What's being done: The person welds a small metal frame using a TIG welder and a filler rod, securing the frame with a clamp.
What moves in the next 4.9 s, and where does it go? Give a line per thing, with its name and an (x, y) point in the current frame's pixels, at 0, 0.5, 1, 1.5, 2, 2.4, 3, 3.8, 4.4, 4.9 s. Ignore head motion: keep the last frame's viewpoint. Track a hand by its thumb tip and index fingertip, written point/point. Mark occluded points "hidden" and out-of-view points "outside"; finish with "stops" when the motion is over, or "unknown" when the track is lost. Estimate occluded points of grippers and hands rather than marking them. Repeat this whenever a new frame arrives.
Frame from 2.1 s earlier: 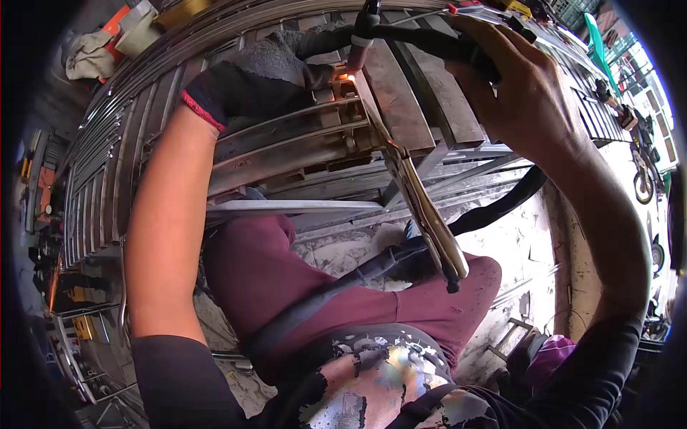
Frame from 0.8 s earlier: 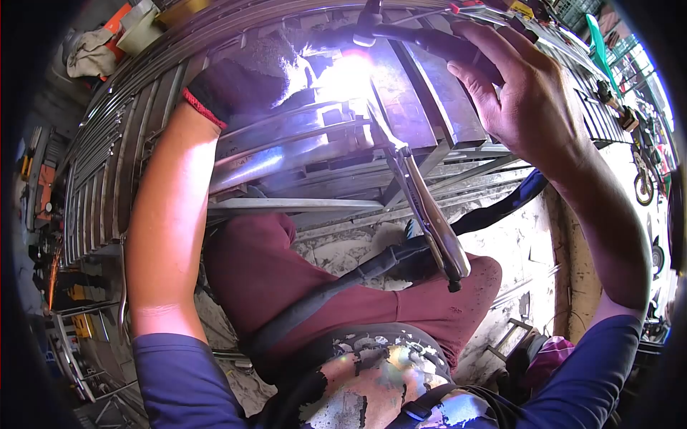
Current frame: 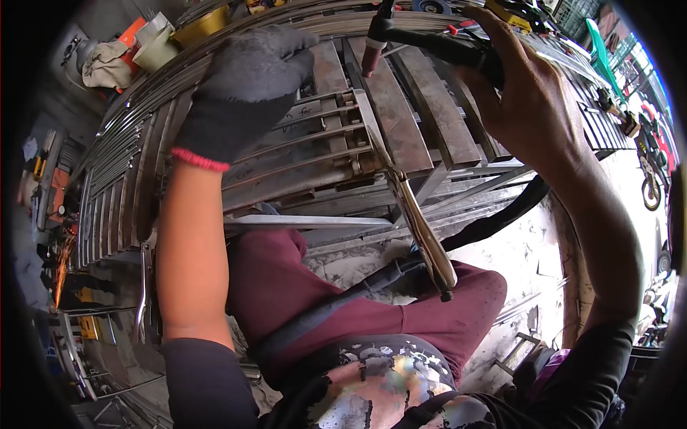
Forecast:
black TIG welding torch: (440, 46) (445, 36) (448, 82) (437, 93) stops
left hand: (312, 62)/(313, 45) (329, 136)/(319, 113) (320, 151)/(338, 105) (322, 138)/(359, 95) (321, 136)/(349, 105) (320, 137)/(343, 111) (316, 137)/(350, 104) (322, 157)/(332, 140) (319, 139)/(346, 112) (319, 138)/(352, 104)
right hand: (475, 70)/(475, 7) (479, 68)/(476, 9) (476, 109)/(478, 56) (463, 119)/(468, 75) (468, 122)/(468, 74) stops

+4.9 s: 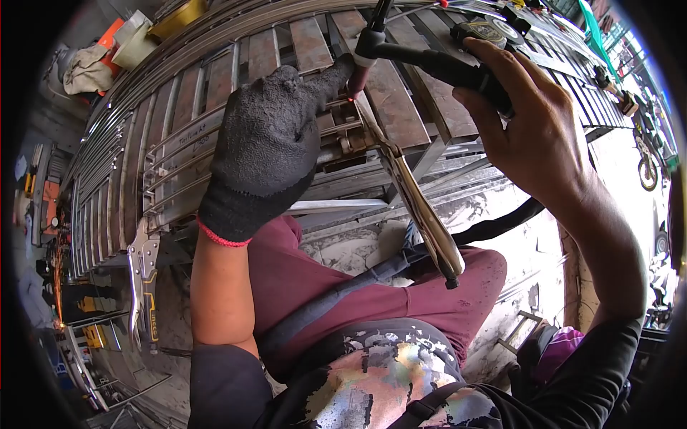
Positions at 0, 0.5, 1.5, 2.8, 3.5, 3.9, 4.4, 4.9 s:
black TIG welding torch: (434, 63) (434, 64) (435, 60) (447, 86) stops
right hand: (467, 95)/(466, 42) (469, 96)/(468, 46) (467, 91)/(466, 25) (480, 119)/(480, 61) (483, 123)/(482, 72) (484, 122)/(485, 68) (484, 122)/(482, 73) (486, 123)/(487, 70)

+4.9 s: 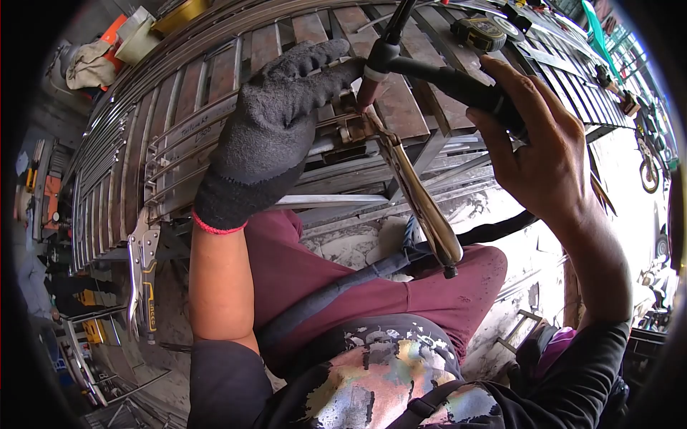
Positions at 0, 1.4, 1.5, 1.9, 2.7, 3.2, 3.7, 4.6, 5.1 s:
black TIG welding torch: (449, 80) (548, 53) (551, 49) (481, 46) (469, 52) (449, 51) (408, 59) (480, 66) (480, 66)
left hand: (304, 105)/(349, 70) (297, 101)/(333, 36) (299, 101)/(327, 32) (289, 88)/(290, 23) (276, 105)/(240, 63) (262, 113)/(219, 80) (271, 149)/(220, 104) (217, 95)/(142, 48) (280, 127)/(236, 72)
right hand: (484, 114)/(484, 61) (555, 100)/(601, 61) (552, 96)/(595, 65) (493, 71)/(513, 39) (482, 84)/(502, 47) (485, 93)/(499, 43) (440, 142)/(443, 64) (499, 111)/(520, 82) (500, 111)/(522, 76)

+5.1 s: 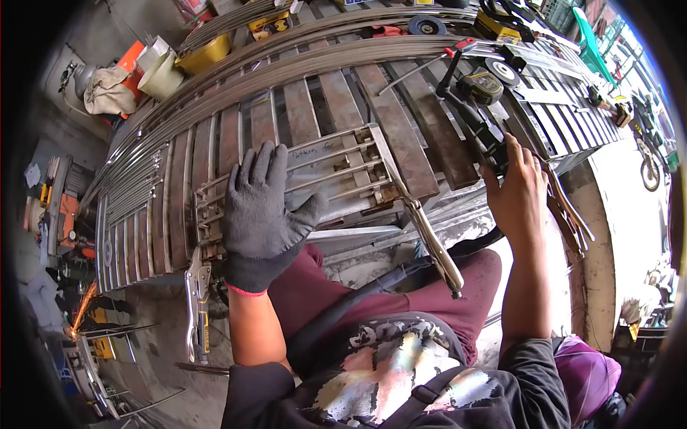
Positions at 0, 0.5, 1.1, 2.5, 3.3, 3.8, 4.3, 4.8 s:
black TIG welding torch: (478, 129) (468, 130) (598, 116) (194, 156) (193, 178) stops
left hand: (323, 194)/(283, 145) (310, 204)/(265, 158) (293, 188)/(255, 163) (215, 192)/(200, 168) (230, 208)/(182, 180) (230, 208)/(181, 182) stops
right hand: (492, 167)/(512, 135) (488, 164)/(508, 129) (616, 168)/(636, 149) (220, 169)/(192, 136) (224, 192)/(195, 160) (223, 191)/(193, 162) (224, 191)/(196, 161) (227, 193)/(200, 164)

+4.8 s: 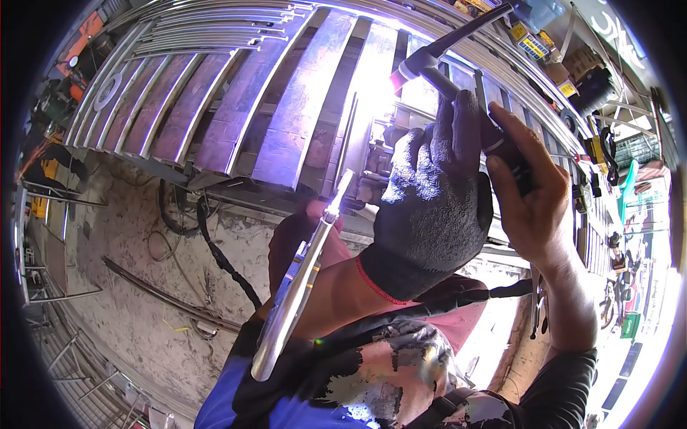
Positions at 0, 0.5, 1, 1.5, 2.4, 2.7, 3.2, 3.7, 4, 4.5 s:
black TIG welding torch: (455, 97) (456, 96) (456, 97) (455, 97) (455, 97) (456, 95) (455, 96) (458, 108) (455, 112) (455, 114)
left hand: (479, 177)/(462, 102) (471, 178)/(461, 95) (475, 179)/(461, 97) (478, 179)/(459, 102) (469, 188)/(463, 118) (484, 181)/(460, 99) (482, 184)/(456, 95) (488, 189)/(465, 108) (481, 191)/(462, 115) (474, 188)/(461, 109)
right hand: (495, 163)/(498, 107) (498, 160)/(505, 103) (497, 161)/(507, 104) (495, 167)/(498, 110) (500, 162)/(502, 107) (505, 159)/(509, 96) (507, 160)/(510, 93) (509, 176)/(514, 112) (510, 179)/(512, 117) (505, 183)/(507, 122)

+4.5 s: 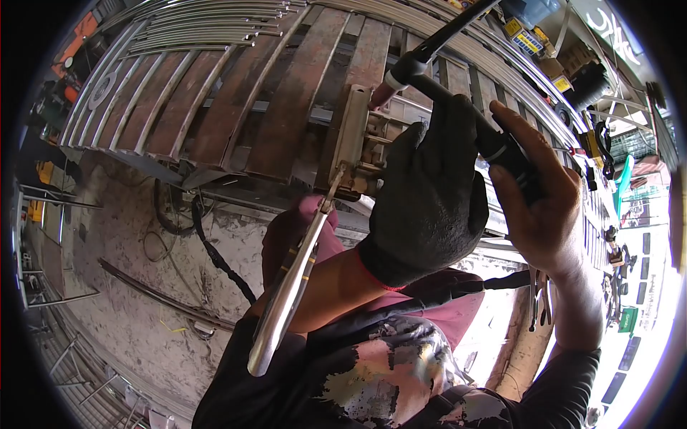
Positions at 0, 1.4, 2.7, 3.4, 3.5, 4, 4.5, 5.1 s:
black TIG welding torch: (449, 103) (448, 102) (539, 105) (450, 125) (445, 125) (443, 129) stops
left hand: (469, 177)/(454, 98) (472, 178)/(456, 106) (485, 218)/(510, 151) (474, 168)/(486, 148) (471, 166)/(485, 148) (468, 171)/(481, 151) (465, 172)/(476, 148) (469, 172)/(482, 153)
right hand: (500, 171)/(501, 110) (502, 168)/(502, 108) (567, 182)/(603, 123) (508, 202)/(517, 133) (504, 200)/(510, 130) (502, 200)/(503, 134) (502, 203)/(500, 137) (503, 203)/(505, 133)

